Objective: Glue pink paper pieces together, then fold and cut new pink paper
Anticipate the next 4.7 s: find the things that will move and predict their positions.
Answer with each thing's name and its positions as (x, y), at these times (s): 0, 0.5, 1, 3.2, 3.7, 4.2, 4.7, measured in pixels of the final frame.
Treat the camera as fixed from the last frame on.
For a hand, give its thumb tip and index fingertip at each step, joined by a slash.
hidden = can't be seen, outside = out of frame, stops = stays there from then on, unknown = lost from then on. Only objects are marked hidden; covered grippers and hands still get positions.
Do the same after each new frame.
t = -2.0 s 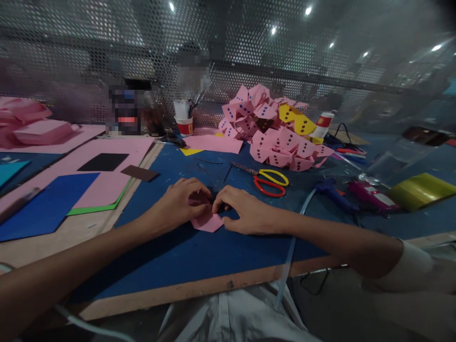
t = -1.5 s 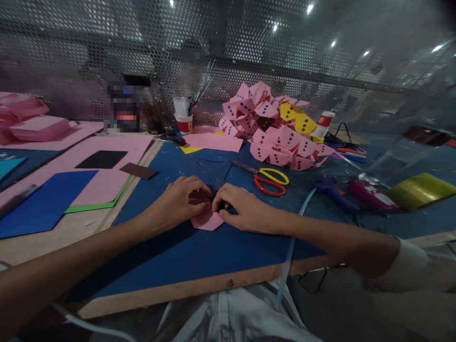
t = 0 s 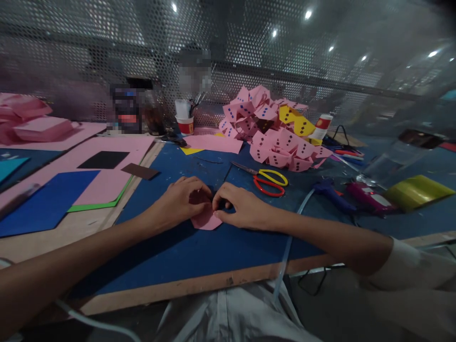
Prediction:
right hand: (218, 213)/(215, 210) (222, 219)/(216, 212) (225, 220)/(214, 213) unknown

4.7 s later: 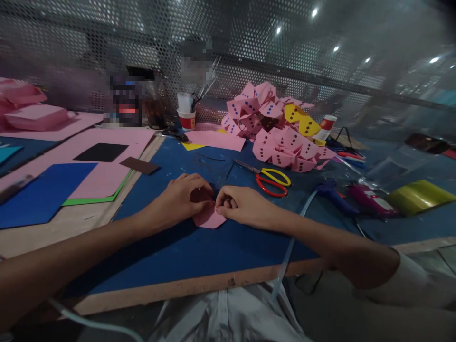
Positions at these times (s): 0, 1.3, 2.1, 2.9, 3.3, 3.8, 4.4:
pink folded paper glasses: (209, 218) (204, 205) (209, 187) (215, 184) (215, 182) (217, 182) (220, 189)
left hand: (208, 200)/(211, 197) (201, 181)/(206, 179) (197, 169)/(195, 168) (206, 183)/(210, 183) (208, 181)/(205, 185) (209, 180)/(207, 184) (205, 188)/(212, 193)
right hand: (221, 211)/(219, 209) (221, 215)/(224, 210) (232, 188)/(231, 188) (244, 175)/(239, 173) (243, 172)/(236, 167) (240, 173)/(238, 164) (237, 172)/(234, 167)

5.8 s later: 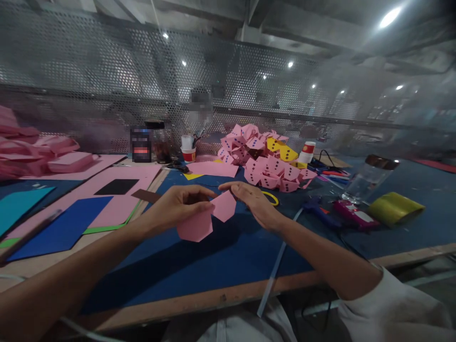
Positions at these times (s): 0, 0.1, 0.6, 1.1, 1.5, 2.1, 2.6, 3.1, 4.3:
pink folded paper glasses: (209, 213) (209, 215) (208, 211) (214, 197) (216, 195) (215, 195) (219, 187) (215, 199) (218, 191)
left hand: (215, 204)/(218, 197) (216, 207)/(217, 199) (203, 186)/(210, 195) (199, 187)/(201, 189) (195, 185)/(192, 191) (196, 184)/(196, 188) (194, 181)/(196, 185) (210, 198)/(207, 198) (216, 206)/(211, 205)
right hand: (232, 186)/(221, 189) (227, 192)/(221, 196) (228, 193)/(228, 197) (234, 184)/(234, 188) (236, 183)/(235, 187) (234, 186)/(234, 189) (237, 182)/(238, 185) (226, 197)/(222, 194) (217, 207)/(220, 205)

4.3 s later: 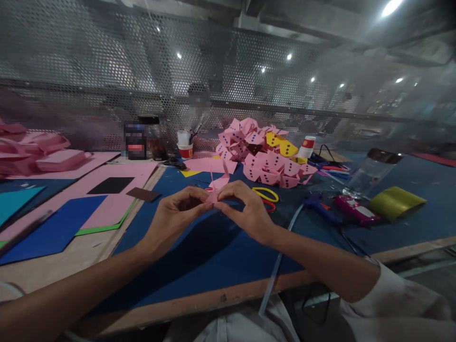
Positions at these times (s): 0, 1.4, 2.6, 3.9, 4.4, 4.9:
pink folded paper glasses: (217, 188) (210, 184) (206, 176) (204, 180) (202, 181) (201, 184)
left hand: (215, 205)/(209, 203) (214, 205)/(210, 204) (215, 205)/(199, 202) (217, 212)/(213, 194) (214, 206)/(211, 200) (218, 212)/(215, 207)

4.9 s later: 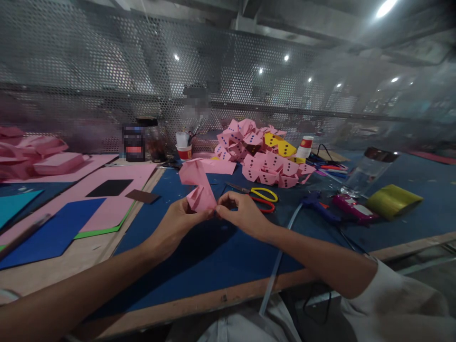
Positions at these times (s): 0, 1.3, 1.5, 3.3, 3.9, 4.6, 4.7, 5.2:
pink folded paper glasses: (200, 185) (203, 190) (203, 190) (206, 188) (210, 184) (207, 188) stops
left hand: (217, 212)/(214, 207) (217, 220)/(210, 222) (217, 219)/(210, 222) (222, 216)/(212, 221) (221, 214)/(214, 215) (220, 218)/(216, 218) (219, 215)/(215, 217) (219, 219)/(214, 222)
right hand: (216, 208)/(218, 210) (216, 218)/(222, 222) (215, 219)/(222, 223) (219, 214)/(223, 221) (221, 210)/(226, 218) (216, 210)/(221, 221) stops

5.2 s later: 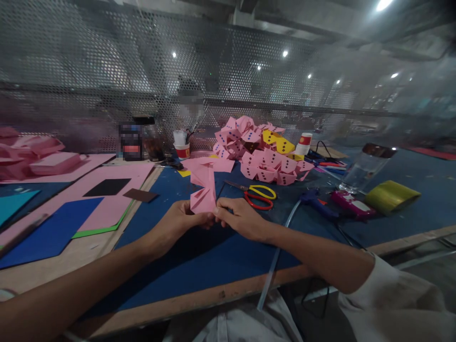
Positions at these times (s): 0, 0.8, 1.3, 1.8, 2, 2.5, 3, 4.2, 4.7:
pink folded paper glasses: (204, 188) (204, 191) (212, 194) (216, 199) (215, 205) (221, 204) (220, 200) (218, 196) (217, 198)
left hand: (217, 217)/(212, 220) (215, 216)/(211, 220) (205, 197)/(217, 207) (204, 198)/(209, 183) (208, 203)/(211, 194) (205, 198)/(202, 193) (201, 197)/(198, 191) (199, 196)/(196, 195) (201, 196)/(196, 195)
right hand: (214, 210)/(219, 220) (220, 200)/(211, 197) (225, 194)/(219, 194) (223, 193)/(217, 193) (219, 197)/(216, 197) (228, 182)/(223, 188) (230, 181)/(224, 189) (236, 174)/(230, 179) (232, 175)/(232, 177)

